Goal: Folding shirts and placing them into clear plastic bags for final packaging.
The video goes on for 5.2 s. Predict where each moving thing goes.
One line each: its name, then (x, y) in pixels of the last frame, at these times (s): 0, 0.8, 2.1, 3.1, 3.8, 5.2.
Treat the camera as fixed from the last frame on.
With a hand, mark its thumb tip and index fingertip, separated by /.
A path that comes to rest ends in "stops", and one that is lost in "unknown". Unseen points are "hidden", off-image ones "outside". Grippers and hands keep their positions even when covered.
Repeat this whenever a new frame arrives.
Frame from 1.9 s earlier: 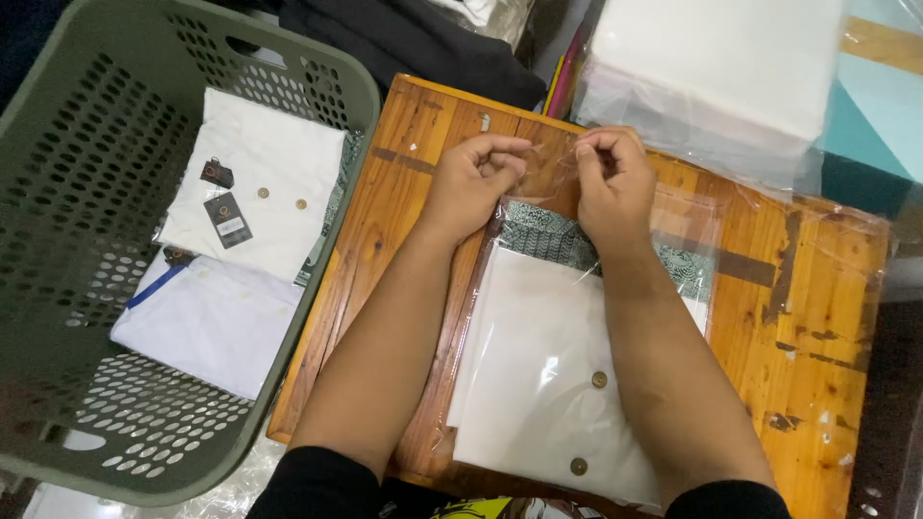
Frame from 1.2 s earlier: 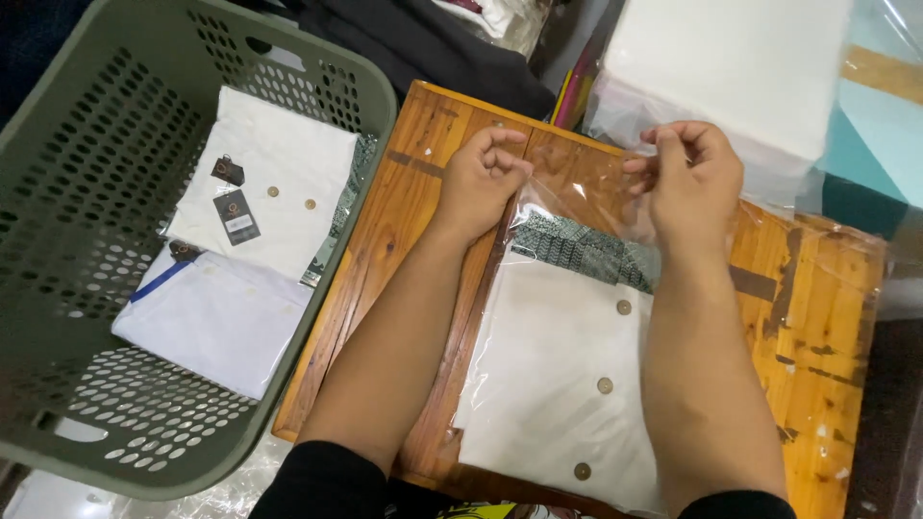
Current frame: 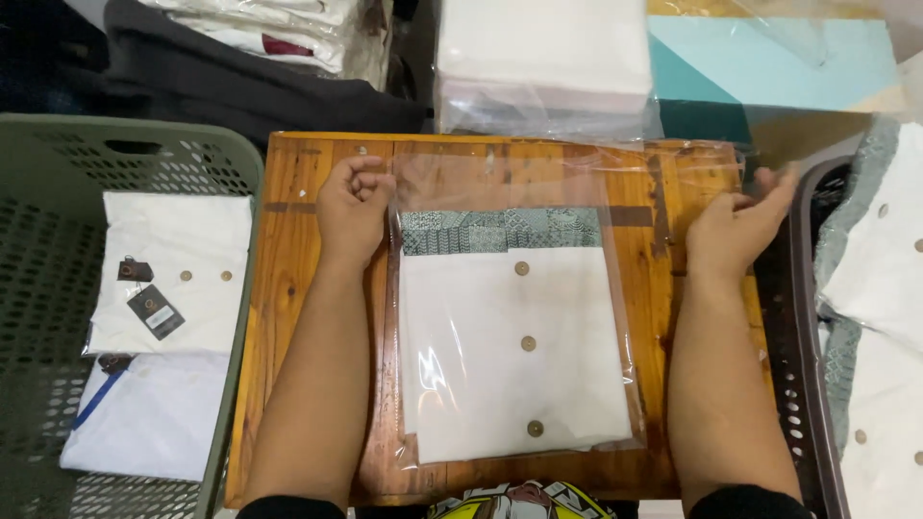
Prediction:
left hand: (388, 179)/(383, 164) (386, 188)/(381, 166) (414, 251)/(397, 256) (410, 205)/(410, 208) (398, 193)/(400, 194) (403, 192)/(406, 184)
right hand: (735, 199)/(797, 169) (587, 162)/(595, 159) (757, 149)/(733, 133) (624, 181)/(625, 174) (606, 192)/(607, 196) (604, 189)/(607, 184)

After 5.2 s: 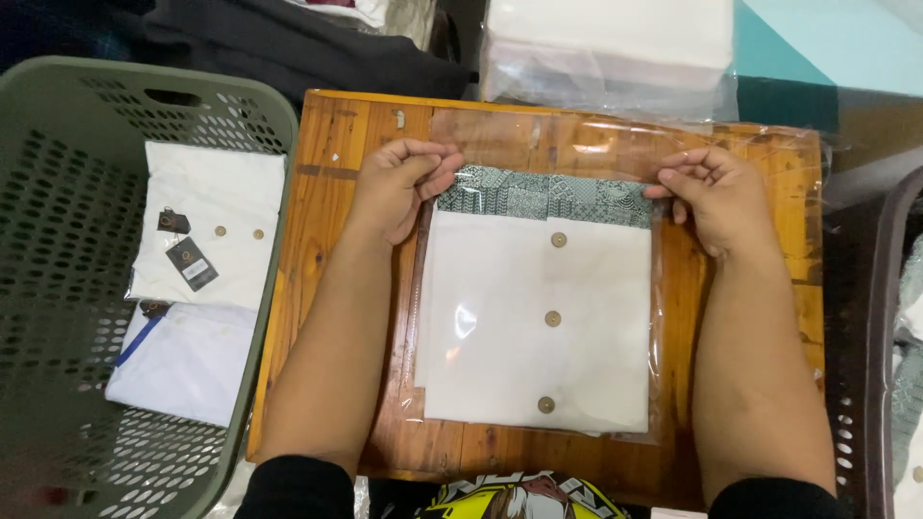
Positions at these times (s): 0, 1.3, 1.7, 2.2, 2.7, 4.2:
left hand: (440, 160)/(443, 152) (434, 167)/(437, 162) (426, 172)/(439, 169) (427, 180)/(440, 179) (439, 181)/(440, 176) (438, 200)/(444, 174)
right hand: (660, 173)/(665, 168) (670, 196)/(670, 194) (660, 209)/(659, 202) (664, 216)/(663, 203) (671, 206)/(665, 198) (656, 229)/(652, 189)

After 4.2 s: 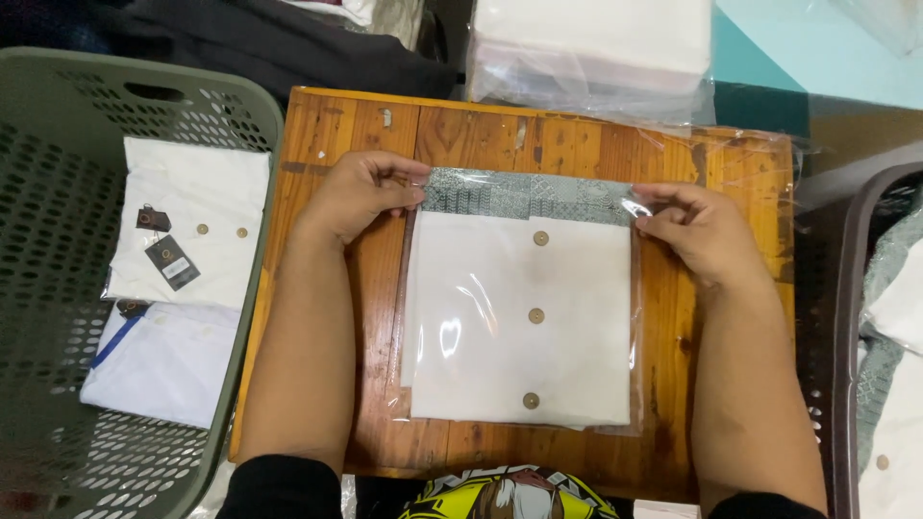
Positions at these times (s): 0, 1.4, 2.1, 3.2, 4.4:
left hand: (425, 198)/(431, 173) (422, 192)/(428, 164) (420, 174)/(424, 159) (426, 217)/(432, 175) (423, 223)/(403, 176)
right hand: (637, 228)/(633, 189) (651, 225)/(638, 191) (667, 211)/(654, 180) (650, 242)/(642, 190) (639, 240)/(662, 175)

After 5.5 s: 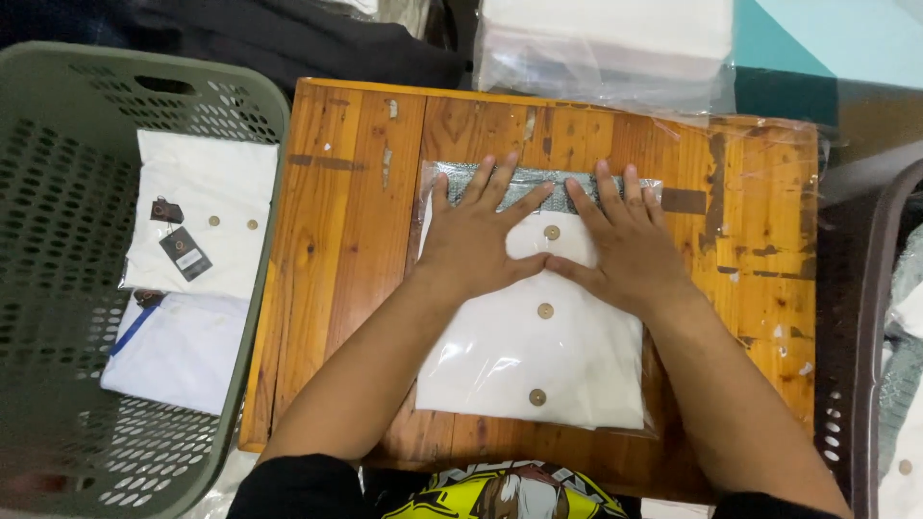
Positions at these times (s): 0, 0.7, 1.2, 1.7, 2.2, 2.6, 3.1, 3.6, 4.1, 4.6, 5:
white shirt with green patterned trim in clear bag: (534, 296) (536, 300) (539, 296) (539, 292) (536, 292) (534, 292) (585, 244) (552, 305) (565, 335) (557, 341) (553, 329)
left hand: (553, 258)/(546, 188) (553, 260)/(543, 193) (454, 280)/(430, 245) (549, 243)/(515, 182) (550, 239)/(514, 182) (450, 224)/(410, 207) (550, 333)/(568, 309) (593, 431)/(613, 426) (548, 441)/(582, 441) (543, 331)/(515, 269) (492, 245)/(475, 218)
right hand: (546, 258)/(570, 187) (535, 289)/(583, 202) (593, 312)/(575, 261) (538, 265)/(578, 205) (538, 266)/(578, 207) (556, 308)/(571, 285) (522, 326)/(544, 278) (556, 291)/(589, 231) (620, 291)/(673, 211) (730, 246)/(742, 239) (659, 255)/(674, 249)

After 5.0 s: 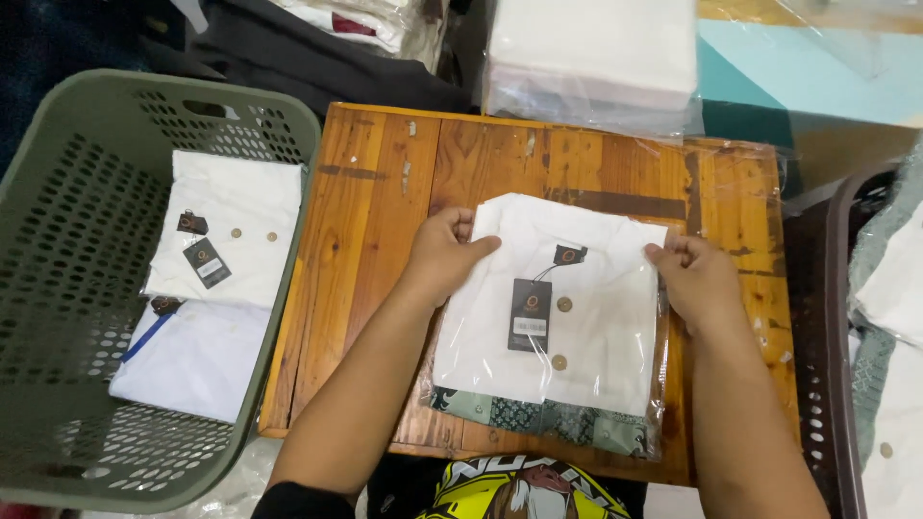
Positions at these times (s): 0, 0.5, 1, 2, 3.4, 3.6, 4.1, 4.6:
white shirt with green patterned trim in clear bag: (554, 320) (547, 309) (545, 310) (502, 324) outside (3, 263) (89, 256) (98, 263)
left hand: (499, 240)/(483, 220) (494, 239)/(477, 218) (479, 237)/(455, 228) (437, 289)/(422, 306) (36, 293)/(61, 278) (98, 295)/(101, 279) (200, 291)/(191, 288) (200, 305)/(202, 272)
right hand: (646, 252)/(659, 249) (627, 240)/(633, 231) (631, 247)/(630, 226) (614, 300)/(634, 330) (122, 132)/(107, 112) (138, 156)/(109, 140) (187, 181)/(189, 167) (224, 222)/(216, 203)

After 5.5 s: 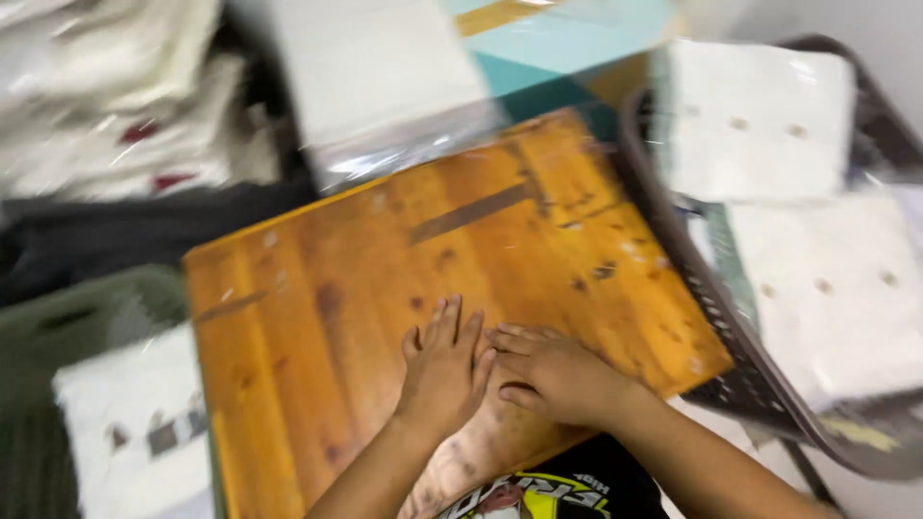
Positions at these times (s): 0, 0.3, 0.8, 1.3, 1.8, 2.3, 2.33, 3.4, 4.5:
white shirt with green patterned trim in clear bag: (753, 121) (753, 121) (753, 121) (899, 190) (829, 169) (630, 252) (620, 254) (565, 268) (562, 274)
left hand: (492, 352)/(480, 314) (612, 367)/(611, 317) (684, 385)/(695, 340) (682, 394)/(697, 353) (646, 275)/(643, 259) (551, 264)/(532, 260) (545, 265)/(523, 260) (529, 288)/(486, 249) (467, 214)/(466, 213)
right hand: (502, 397)/(492, 361) (689, 347)/(680, 307) (810, 203)/(820, 196) (803, 174)/(799, 190) (758, 195)/(749, 200) (549, 312)/(556, 270) (545, 317)/(547, 275) (596, 253)/(610, 220) (591, 255)/(609, 221)

